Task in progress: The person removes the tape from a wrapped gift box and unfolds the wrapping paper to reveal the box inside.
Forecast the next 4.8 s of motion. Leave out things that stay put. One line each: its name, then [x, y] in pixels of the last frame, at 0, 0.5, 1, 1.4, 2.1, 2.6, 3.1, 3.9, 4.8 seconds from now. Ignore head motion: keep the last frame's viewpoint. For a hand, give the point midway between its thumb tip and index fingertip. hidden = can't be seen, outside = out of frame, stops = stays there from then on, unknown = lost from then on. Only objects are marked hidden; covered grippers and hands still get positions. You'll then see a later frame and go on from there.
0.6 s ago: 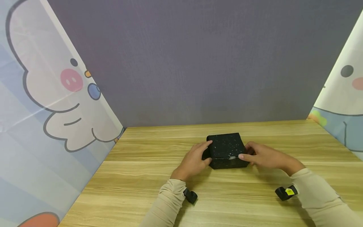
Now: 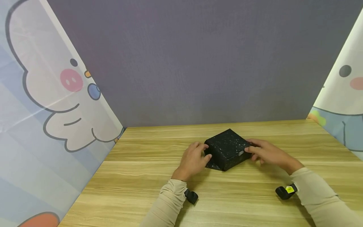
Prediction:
black speckled wrapping paper: [227, 149] [223, 149] [226, 149] [230, 151] [230, 151] [228, 149] [227, 148] [222, 150] [213, 154]
left hand: [211, 153] [205, 154] [207, 157] [218, 157] [224, 159] [216, 147] [204, 138] [183, 141] [205, 157]
right hand: [248, 145] [248, 143] [248, 141] [249, 139] [245, 142] [242, 143] [238, 146] stops

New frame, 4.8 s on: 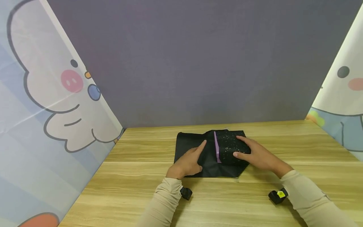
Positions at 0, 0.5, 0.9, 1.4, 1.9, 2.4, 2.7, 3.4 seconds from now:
black speckled wrapping paper: [213, 154] [214, 156] [216, 160] [219, 166] [226, 168] [231, 168] stops
left hand: [204, 157] [212, 160] [210, 160] unknown
right hand: [238, 146] [240, 145] [248, 140] [249, 136] [263, 138] [274, 157] [272, 159] [270, 158]

